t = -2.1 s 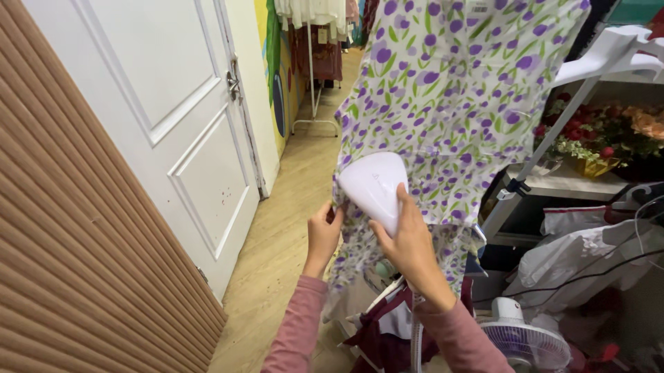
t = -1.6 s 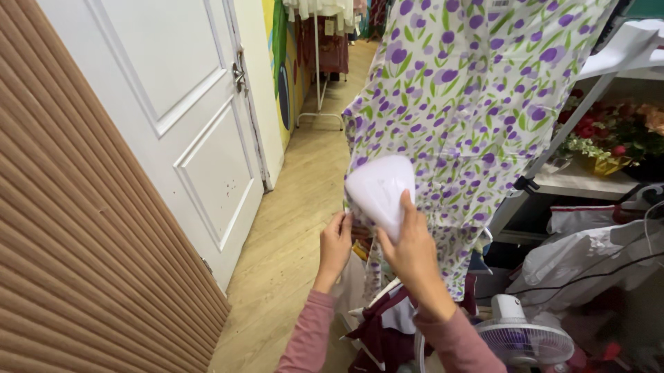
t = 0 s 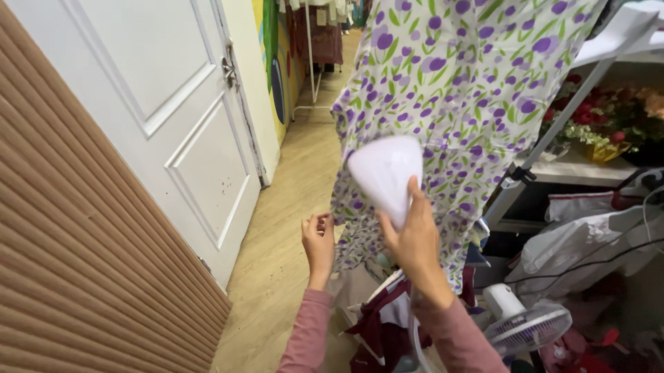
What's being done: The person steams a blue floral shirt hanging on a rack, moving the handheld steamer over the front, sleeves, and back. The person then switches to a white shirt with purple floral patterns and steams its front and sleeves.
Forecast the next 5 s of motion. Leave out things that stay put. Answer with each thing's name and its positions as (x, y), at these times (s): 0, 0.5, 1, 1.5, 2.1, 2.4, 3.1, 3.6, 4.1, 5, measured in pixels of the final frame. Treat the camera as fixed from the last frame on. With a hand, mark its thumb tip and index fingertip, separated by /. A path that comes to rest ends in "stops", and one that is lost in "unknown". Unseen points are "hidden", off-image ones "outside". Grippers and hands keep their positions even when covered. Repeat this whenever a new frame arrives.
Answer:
white handheld garment steamer: (388, 176) (408, 182) (426, 166) (432, 177) (434, 180) (487, 97) (526, 46) (507, 60) (522, 88) (489, 193)
white shirt with purple floral print: (441, 104) (437, 100) (451, 90) (450, 97) (441, 99) (425, 101) (415, 96) (414, 97) (413, 98) (410, 106)
left hand: (330, 216)/(329, 216) (328, 209)/(331, 209) (383, 197)/(389, 197) (394, 215)/(410, 204) (384, 218)/(395, 206) (407, 217)/(411, 220) (429, 217)/(425, 205) (417, 215)/(427, 197) (442, 222)/(447, 216) (438, 229)/(435, 216)
right hand: (382, 213)/(416, 178) (397, 216)/(435, 183) (414, 202)/(458, 166) (417, 211)/(461, 175) (421, 209)/(465, 177) (461, 140)/(521, 103) (502, 90)/(562, 40) (492, 100)/(551, 48) (506, 140)/(562, 89) (488, 224)/(516, 184)

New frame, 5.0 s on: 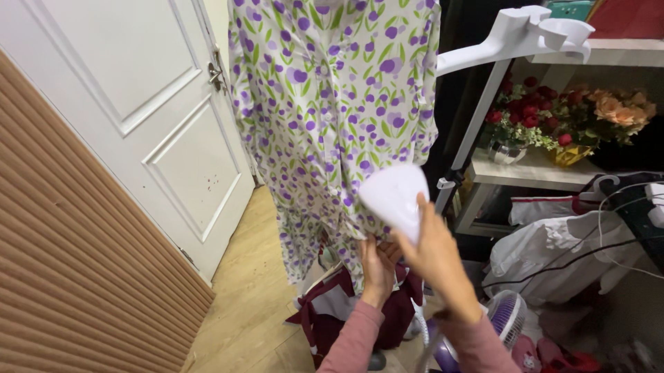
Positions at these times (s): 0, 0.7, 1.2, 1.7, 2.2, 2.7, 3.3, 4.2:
white handheld garment steamer: (397, 199) (383, 204) (376, 190) (366, 201) (376, 173) (362, 204) (372, 169) (464, 92)
white shirt with purple floral print: (337, 114) (353, 111) (352, 108) (348, 116) (353, 114) (345, 108) (331, 98) (345, 94)
left hand: (368, 233)/(373, 221) (368, 229)/(374, 222) (341, 233)/(342, 225) (329, 236)/(333, 231) (328, 233)/(330, 229) (358, 229)/(381, 223) (351, 186)/(381, 206) (448, 101)/(452, 119)
right hand: (395, 229)/(424, 191) (378, 240)/(403, 197) (366, 225)/(398, 189) (357, 240)/(390, 207) (364, 214)/(401, 181) (370, 243)/(389, 212) (510, 152)/(512, 150) (627, 125)/(627, 132)

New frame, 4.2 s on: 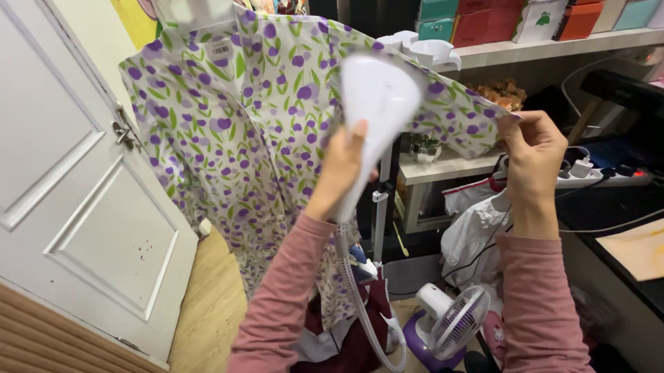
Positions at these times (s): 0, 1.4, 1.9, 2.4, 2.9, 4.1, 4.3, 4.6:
white handheld garment steamer: (373, 112) (363, 103) (397, 149) (488, 176) (466, 179) (310, 295) (292, 332) (284, 343)
white shirt with purple floral print: (265, 135) (270, 137) (251, 139) (251, 139) (265, 144) (228, 190) stops
white pants with purple floral print: (330, 280) (330, 280) (330, 280) (330, 280) (330, 280) (246, 343) (266, 309) (280, 304)
left hand: (362, 123)/(370, 136) (352, 129)/(366, 141) (387, 169)/(393, 156) (287, 87)/(288, 85) (227, 51)/(230, 34) (261, 326)/(256, 315) (261, 343)/(258, 348) (260, 358)/(257, 360)
right hand: (505, 116)/(506, 121) (526, 127)/(530, 129) (450, 191)/(441, 179) (432, 245)/(455, 224) (418, 255)/(440, 234) (331, 345)/(335, 331) outside/(320, 365) outside/(303, 370)

